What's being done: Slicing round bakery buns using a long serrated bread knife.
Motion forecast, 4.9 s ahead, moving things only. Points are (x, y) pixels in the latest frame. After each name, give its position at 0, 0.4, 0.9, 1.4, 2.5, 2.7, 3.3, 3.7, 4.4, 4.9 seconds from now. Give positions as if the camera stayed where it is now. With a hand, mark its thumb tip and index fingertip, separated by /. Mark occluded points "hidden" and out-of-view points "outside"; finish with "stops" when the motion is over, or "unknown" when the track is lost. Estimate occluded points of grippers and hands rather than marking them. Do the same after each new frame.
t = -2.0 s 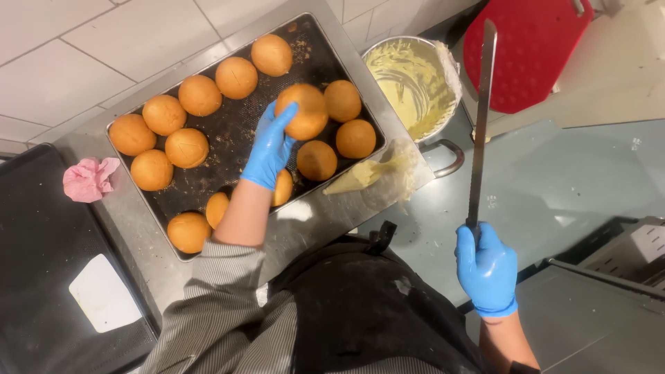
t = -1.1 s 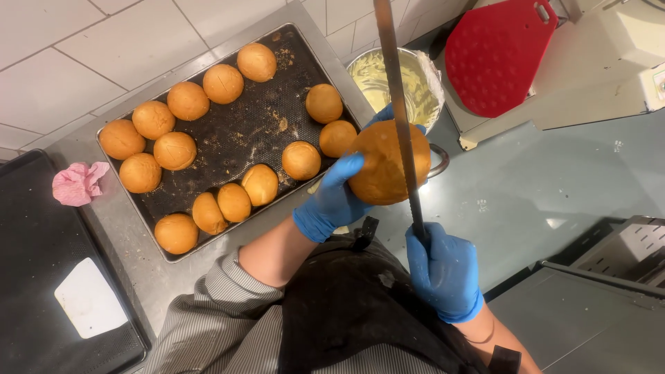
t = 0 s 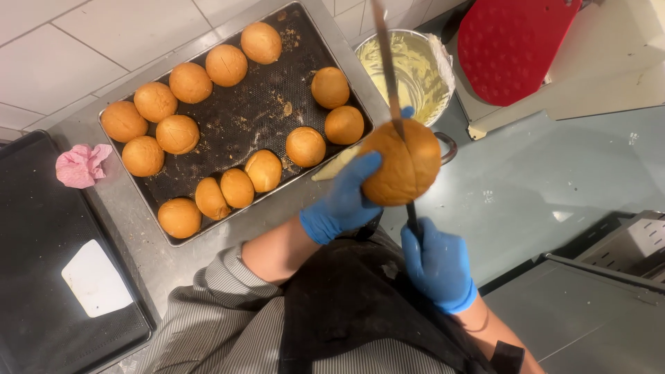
long serrated bread knife: (398, 127) (392, 136) (401, 127) (395, 123) (395, 112) (386, 153) (396, 145) (431, 117) (401, 113) (391, 117)
round golden bun: (401, 162) (395, 164) (367, 151) (383, 158) (397, 172) (372, 147) (391, 166) (365, 149) (389, 162) (388, 161)
left hand: (377, 162)/(405, 132) (361, 152)/(401, 115) (345, 124)/(387, 117) (350, 144)/(392, 132) (367, 162)/(395, 149) (337, 134)/(381, 125) (348, 146)/(389, 133) (335, 122)/(383, 109) (360, 149)/(389, 127) (359, 145)/(389, 127)
right hand: (404, 235)/(408, 233) (401, 237)/(403, 234) (415, 238)/(420, 234) (407, 240)/(413, 238) (404, 231)/(408, 228) (398, 243)/(403, 241) (408, 238)/(411, 240) (429, 238)/(421, 231) (405, 234)/(405, 228) (402, 234)/(405, 229)

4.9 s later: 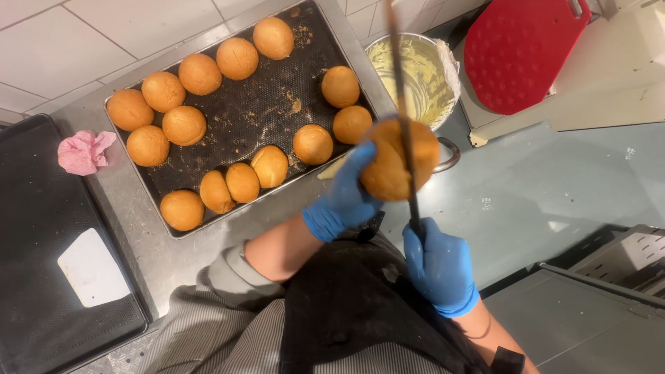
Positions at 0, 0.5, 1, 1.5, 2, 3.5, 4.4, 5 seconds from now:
long serrated bread knife: (402, 116) (387, 136) (377, 123) (365, 112) (389, 105) (376, 110) (406, 109) (391, 115)
round golden bun: (400, 159) (383, 147) (381, 155) (248, 115) (214, 108) (220, 107) stops
round golden bun: (340, 86) (340, 86) (340, 86) (340, 86) (340, 86) (358, 141) (401, 169) (397, 165)
left hand: (370, 143)/(400, 126) (353, 134)/(390, 125) (360, 148)/(380, 129) (248, 109)/(230, 99) (252, 122)/(241, 89) (336, 143)/(371, 115) (385, 175)/(404, 145) (358, 158)/(398, 125)
right hand: (406, 234)/(410, 229) (398, 233)/(403, 231) (394, 215)/(401, 216) (385, 193)/(387, 192) (397, 188)/(401, 193) (398, 226)/(395, 217) (404, 223)/(405, 217) (408, 229)/(402, 232)

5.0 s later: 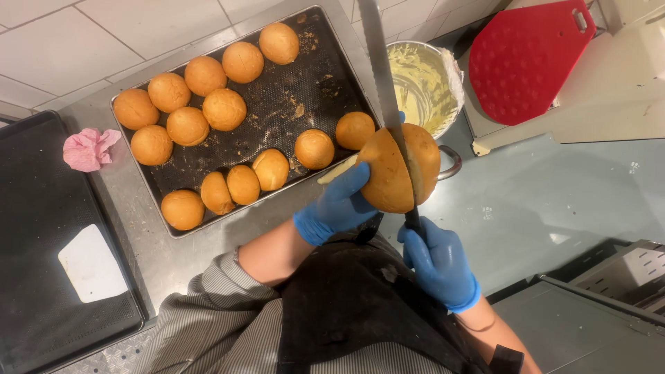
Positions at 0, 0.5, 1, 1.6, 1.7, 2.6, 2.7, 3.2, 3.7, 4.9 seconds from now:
long serrated bread knife: (394, 119) (390, 119) (397, 119) (396, 128) (404, 119) (388, 135) (380, 154) (395, 121) (376, 121) (348, 118)
round golden bun: (399, 169) (379, 154) (386, 158) (390, 162) (402, 177) (389, 158) (378, 156) (377, 150) (368, 135) (346, 128)
left hand: (360, 161)/(400, 130) (343, 127)/(388, 123) (352, 141)/(388, 124) (361, 152)/(393, 135) (377, 162)/(402, 148) (346, 134)/(388, 111) (326, 114)/(391, 112) (350, 135)/(387, 108) (349, 138)/(369, 98) (333, 126)/(337, 113)
right hand: (409, 234)/(403, 237) (408, 236)/(411, 233) (412, 238)/(415, 236) (407, 237)/(411, 234) (410, 230)/(415, 228) (409, 235)/(412, 236) (412, 236)/(420, 233) (406, 237)/(403, 230) (399, 230)/(400, 226) (372, 189)/(372, 197)

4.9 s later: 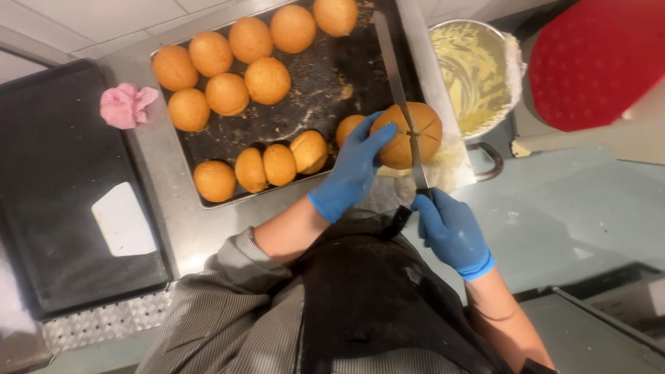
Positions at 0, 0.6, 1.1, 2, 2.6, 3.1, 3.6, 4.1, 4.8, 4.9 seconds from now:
long serrated bread knife: (406, 119) (473, 106) (525, 121) (477, 138) (495, 140) (470, 149) (487, 134) (508, 131) (449, 159) (461, 155)
round golden bun: (407, 135) (322, 62) (315, 70) stops
round golden bun: (350, 131) (350, 131) (362, 137) (475, 158) (494, 175) (482, 170) (490, 195) (465, 169) (456, 153) (470, 176)
left hand: (389, 127)/(393, 110) (327, 89)/(321, 44) (366, 148)/(362, 119) (442, 136)/(494, 116) (473, 169)/(498, 135) (457, 158)/(489, 129) (454, 178)/(488, 159) (429, 129)/(482, 128) (425, 128)/(465, 113) (439, 158)/(478, 134)
right hand: (420, 202)/(416, 209) (463, 184)/(458, 196) (492, 211)/(484, 219) (465, 260)/(468, 255) (474, 258)/(475, 254) (458, 254)/(463, 254) (466, 255)/(463, 253) (478, 264)/(479, 264) (453, 267)/(460, 266) (456, 264)/(463, 263)

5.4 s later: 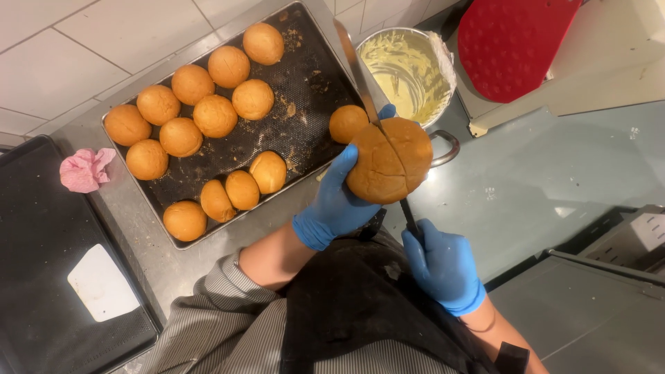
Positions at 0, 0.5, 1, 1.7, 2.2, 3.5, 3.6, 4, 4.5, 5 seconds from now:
long serrated bread knife: (384, 137) (400, 114) (396, 113) (387, 135) (366, 130) (475, 98) (500, 106) (484, 143) (416, 117) (385, 109)
round golden bun: (390, 160) (370, 147) (388, 160) (386, 154) (361, 136) (284, 71) stops
round golden bun: (348, 124) (348, 124) (348, 124) (348, 124) (348, 124) (356, 112) (363, 125) (391, 194) (324, 141) (358, 131)
left hand: (353, 146)/(391, 115) (336, 118)/(381, 104) (358, 150)/(389, 119) (351, 142)/(390, 124) (347, 140)/(348, 120) (367, 129)/(355, 90) (373, 147)/(363, 98) (400, 234)/(392, 153) (314, 138)/(343, 119) (324, 110)/(374, 99)
right hand: (405, 237)/(413, 236) (416, 235)/(416, 230) (408, 235)/(410, 228) (398, 234)/(402, 232) (388, 204)/(389, 213) (450, 182)/(450, 182) (450, 188)/(450, 185) (419, 194)/(421, 207) (396, 197)/(388, 186) (401, 215)/(403, 199)

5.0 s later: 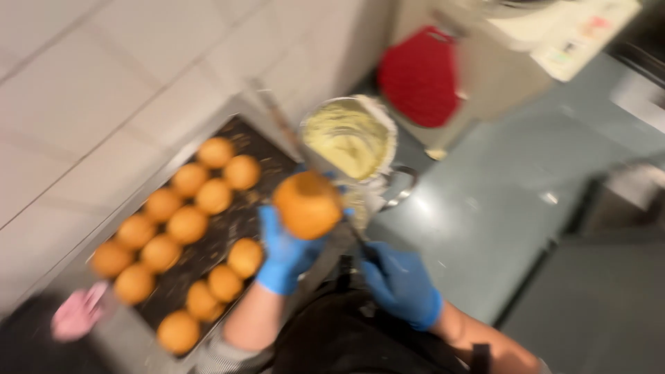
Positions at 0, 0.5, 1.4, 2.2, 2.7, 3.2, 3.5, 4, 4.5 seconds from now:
long serrated bread knife: (320, 182) (320, 196) (325, 201) (312, 187) (316, 184) (321, 189) (326, 200) (321, 209) (310, 183)
round golden bun: (308, 205) (307, 209) (313, 218) (304, 216) (318, 215) (335, 222) (320, 219) (300, 223) (307, 207)
left hand: (269, 202)/(311, 176) (272, 218)/(306, 167) (284, 228)/(313, 181) (264, 209)/(304, 181) (282, 222)/(317, 190) (301, 225)/(326, 197) (282, 222)/(311, 181) (261, 215)/(305, 188) (275, 211)/(299, 181)
right hand: (365, 266)/(363, 250) (369, 272)/(366, 261) (366, 279)/(366, 272) (367, 276)/(368, 270) (370, 278)/(371, 272) (368, 276)/(372, 270) (372, 279)/(373, 274) (376, 279)/(376, 271) (363, 275)/(360, 266)

